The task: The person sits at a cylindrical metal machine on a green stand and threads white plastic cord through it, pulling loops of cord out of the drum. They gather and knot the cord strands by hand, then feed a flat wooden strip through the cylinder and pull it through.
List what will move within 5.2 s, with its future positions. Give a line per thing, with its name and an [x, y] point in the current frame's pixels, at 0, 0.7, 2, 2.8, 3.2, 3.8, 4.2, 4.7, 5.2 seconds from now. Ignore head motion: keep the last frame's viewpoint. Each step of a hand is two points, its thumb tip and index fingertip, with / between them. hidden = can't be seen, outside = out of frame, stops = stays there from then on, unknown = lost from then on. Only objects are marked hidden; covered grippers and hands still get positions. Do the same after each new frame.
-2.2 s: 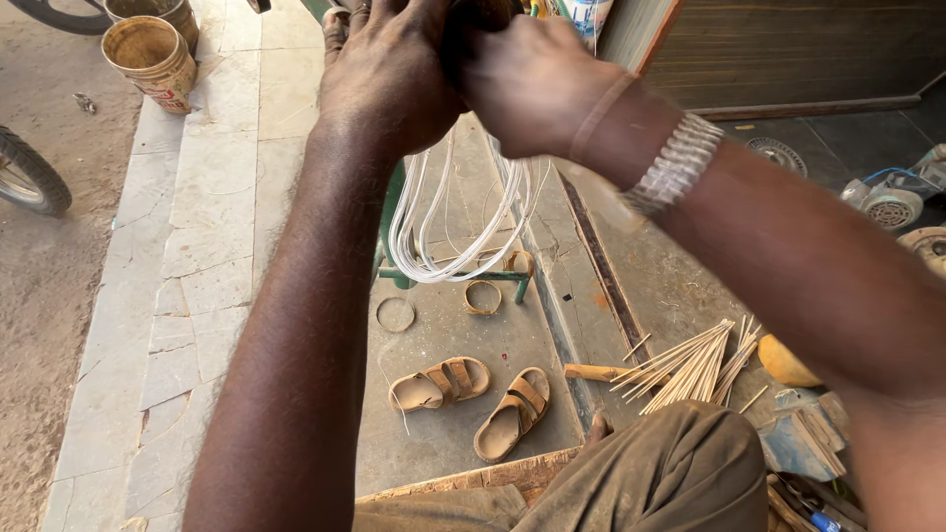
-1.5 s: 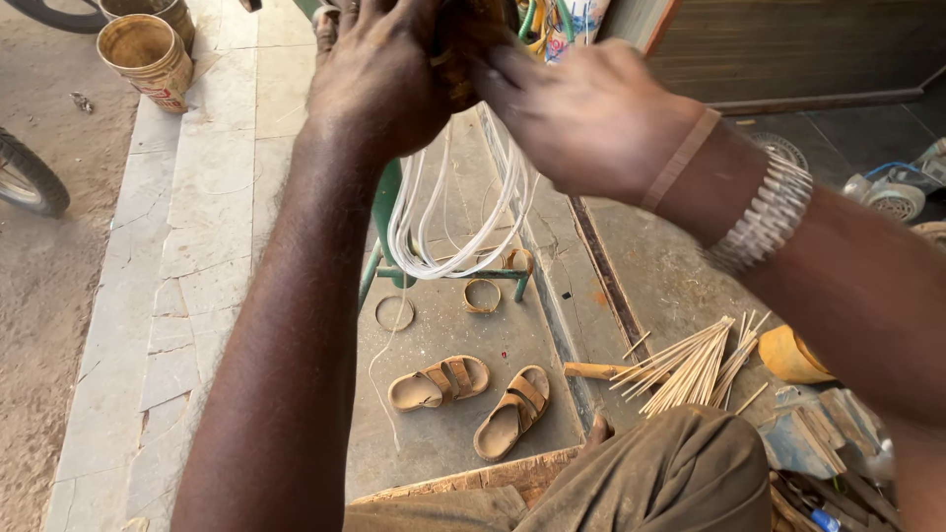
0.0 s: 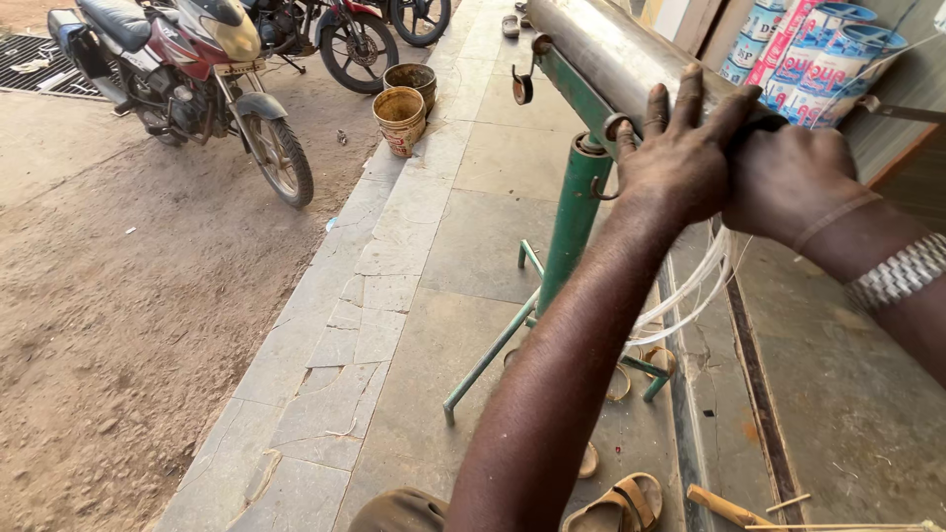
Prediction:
steel cylinder drum: [636, 62] [640, 64] [648, 109] [591, 73] [610, 154] [685, 152] [643, 81] [633, 91] [639, 89]
left hand: [717, 149]/[756, 85] [710, 161]/[749, 87] [667, 192]/[695, 99] [657, 135]/[642, 132] [661, 96]/[650, 135] [733, 96]/[736, 145] [765, 72]/[742, 144] [769, 69]/[738, 143] [751, 72]/[728, 142]
right hand: [725, 195]/[748, 152] [716, 177]/[734, 169] [790, 315]/[804, 323] [633, 501]/[630, 479] [628, 464]/[614, 419] [591, 221]/[619, 177] [582, 177]/[599, 165] [589, 166]/[601, 159] [583, 169]/[595, 160]

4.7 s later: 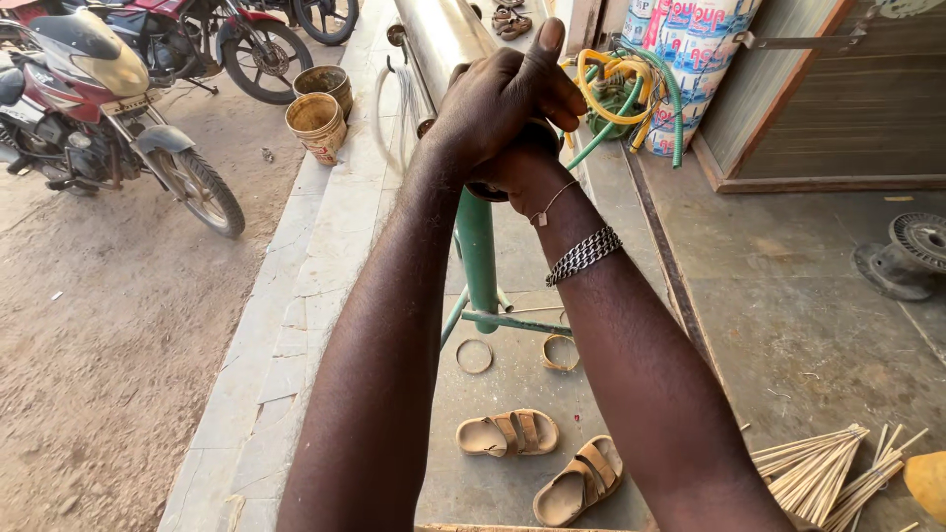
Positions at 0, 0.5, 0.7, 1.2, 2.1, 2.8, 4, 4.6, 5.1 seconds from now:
steel cylinder drum: [458, 66] [464, 63] [462, 56] [464, 66] [472, 74] [471, 74] hidden [499, 130] [473, 132]
left hand: [556, 23]/[572, 104] [543, 29]/[562, 104] [546, 29]/[564, 104] [545, 31]/[562, 105] [523, 18]/[560, 102] [525, 27]/[552, 102] unknown
right hand: [447, 151]/[463, 141] [442, 155]/[456, 143] [447, 155]/[460, 141] [447, 160]/[460, 147] [457, 218]/[463, 172] [497, 268]/[509, 241] [557, 469]/[548, 430] [555, 486]/[534, 462] [563, 481]/[536, 440]

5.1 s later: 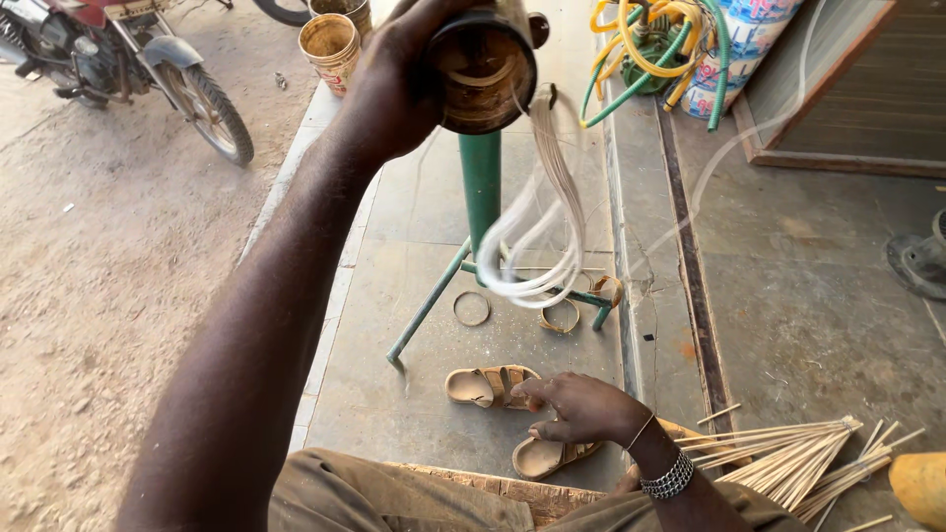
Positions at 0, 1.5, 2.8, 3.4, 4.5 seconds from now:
steel cylinder drum: [480, 52] outside outside stops
white cord coil: [535, 236] [535, 236] [535, 236] [535, 236] [492, 197]
left hand: [439, 66]/[475, 5] [525, 50]/outside [478, 257]/[457, 211] [515, 299]/[515, 306] [531, 253]/[503, 211]
right hand: [540, 435]/[519, 394] [512, 169]/[530, 57] [566, 285]/[571, 274] [565, 272]/[587, 240] [566, 292]/[554, 264]

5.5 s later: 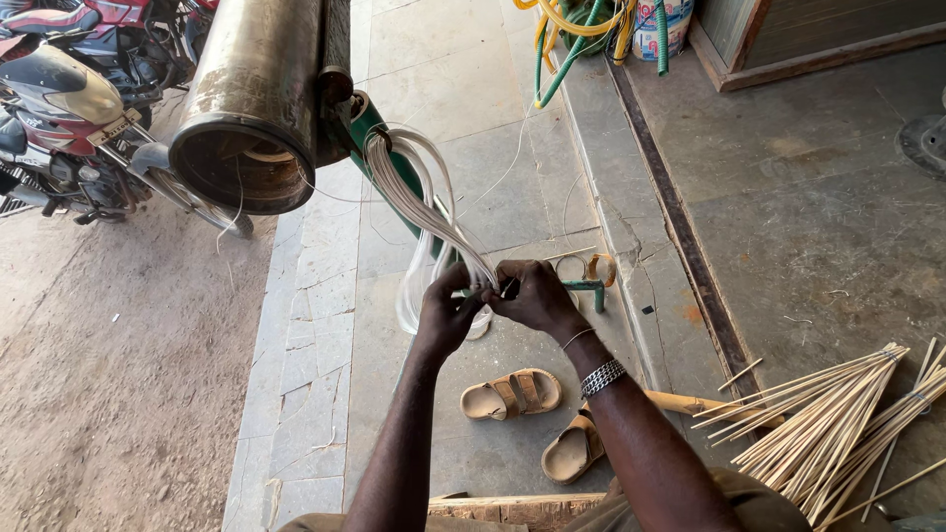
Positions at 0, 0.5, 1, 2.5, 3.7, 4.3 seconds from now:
white cord coil: [451, 236] [485, 238] [498, 252] [518, 59] [489, 222] [405, 447]
white cord coil: [432, 244] [434, 260] [426, 242] [491, 217] stops
left hand: [490, 293]/[485, 274] [471, 334]/[465, 323] [452, 332]/[442, 320] [480, 175]/[454, 145] [526, 230]/[532, 213] [224, 506]/[253, 478]
right hand: [485, 298]/[502, 292] [521, 270]/[524, 262] [521, 237]/[520, 256] [521, 132]/[528, 150] [404, 382]/[413, 335] [454, 354]/[428, 344]

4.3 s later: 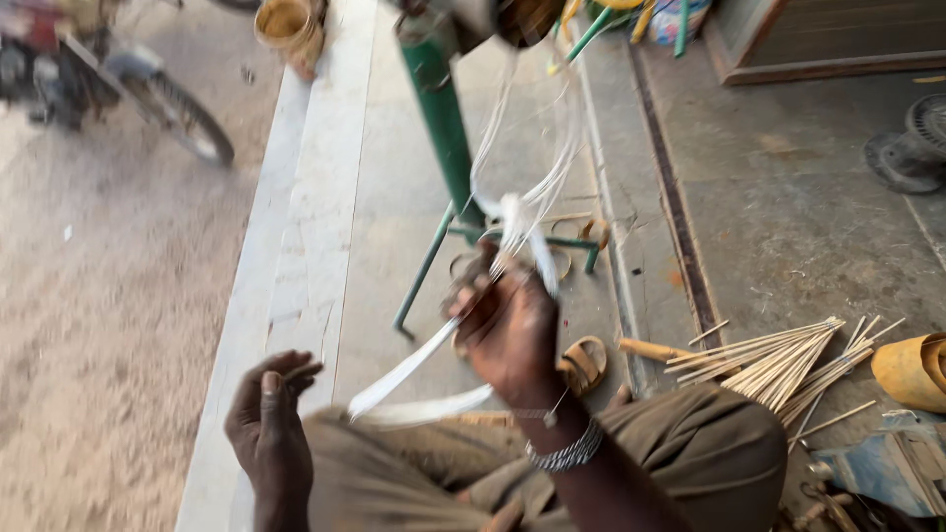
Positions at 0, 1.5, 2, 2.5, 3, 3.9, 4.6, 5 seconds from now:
white cord coil: [458, 332] [495, 281] [485, 272] [467, 280] [461, 323] [414, 321] [496, 315] [547, 305]
left hand: [275, 377]/[298, 358] [430, 329]/[424, 327] [407, 346]/[406, 343] [375, 322]/[388, 313] [355, 382]/[380, 392] [295, 398]/[323, 414] [394, 371]/[415, 393] [492, 363]/[499, 392]
right hand: [511, 256]/[486, 247] [598, 180]/[532, 204] [607, 159]/[536, 186] [548, 187]/[517, 185] [463, 275]/[463, 223] [623, 220]/[613, 220] [523, 191]/[528, 205] [562, 153]/[574, 166]

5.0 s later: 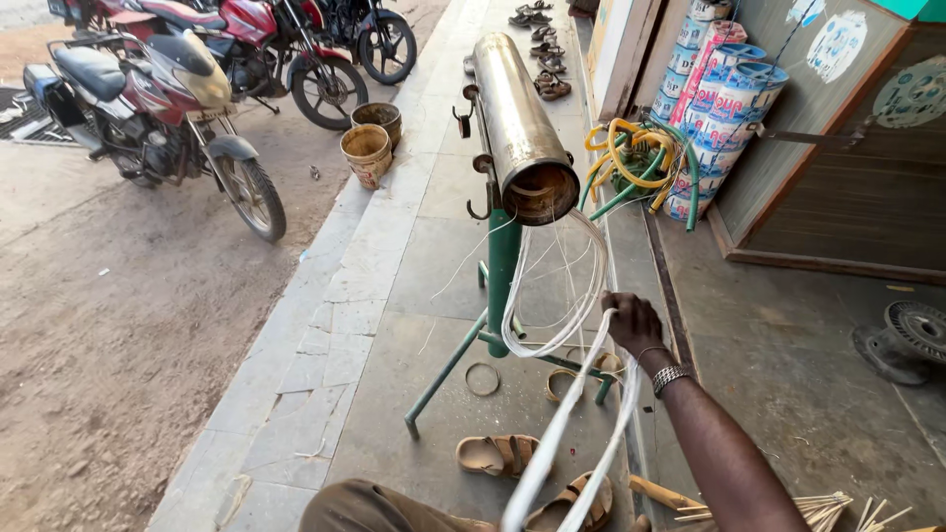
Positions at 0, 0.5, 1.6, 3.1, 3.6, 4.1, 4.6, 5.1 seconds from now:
white cord coil: [579, 421] [605, 417] [516, 385] [384, 291] [392, 299] [377, 356] [398, 347] [353, 366]
left hand: [529, 465]/[531, 497] [549, 472]/[541, 507] [457, 315]/[471, 356] [294, 254]/[197, 245] [334, 269]/[217, 227] [288, 307]/[250, 268] [319, 243]/[310, 237] [267, 269]/[265, 263]
right hand: [601, 292]/[609, 305] [635, 285]/[644, 304] [502, 450]/[537, 313] [470, 503]/[457, 397] [523, 446]/[487, 326] [473, 463]/[485, 389] [475, 434]/[492, 435] [403, 487]/[421, 457]

